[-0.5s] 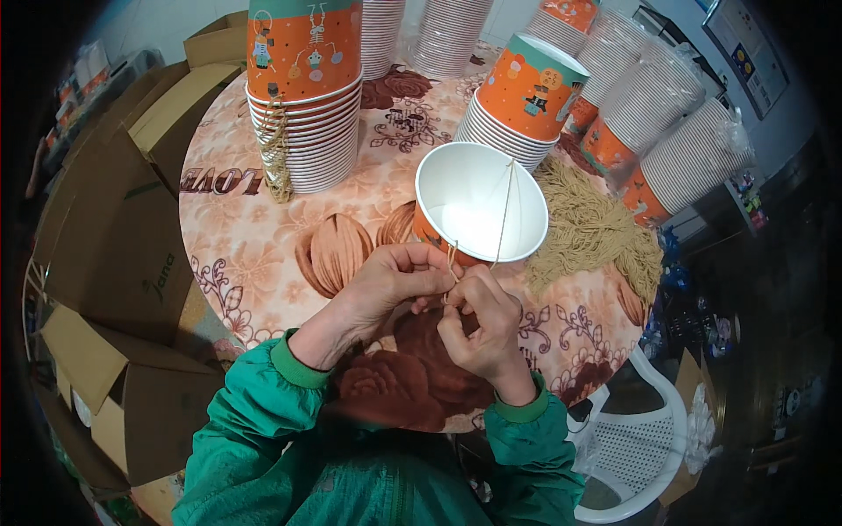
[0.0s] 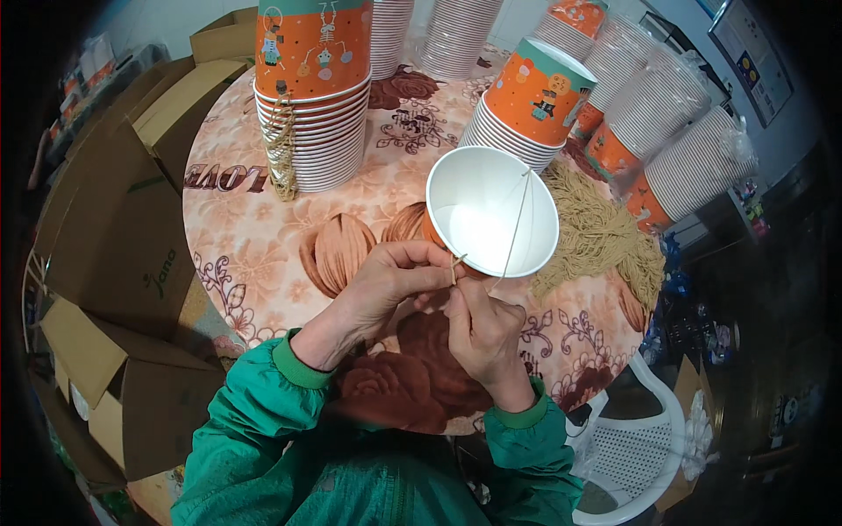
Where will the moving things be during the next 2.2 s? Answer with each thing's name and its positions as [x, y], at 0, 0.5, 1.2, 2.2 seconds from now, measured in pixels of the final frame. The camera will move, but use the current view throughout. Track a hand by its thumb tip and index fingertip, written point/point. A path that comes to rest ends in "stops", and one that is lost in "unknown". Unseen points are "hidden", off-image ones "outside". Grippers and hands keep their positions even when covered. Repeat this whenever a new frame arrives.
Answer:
tan twine handle string: [509, 254] [511, 257] [507, 256] [516, 235]
right hand: [461, 288]/[458, 282] [464, 309]/[453, 296] [460, 314]/[443, 295] [460, 278]/[477, 260]

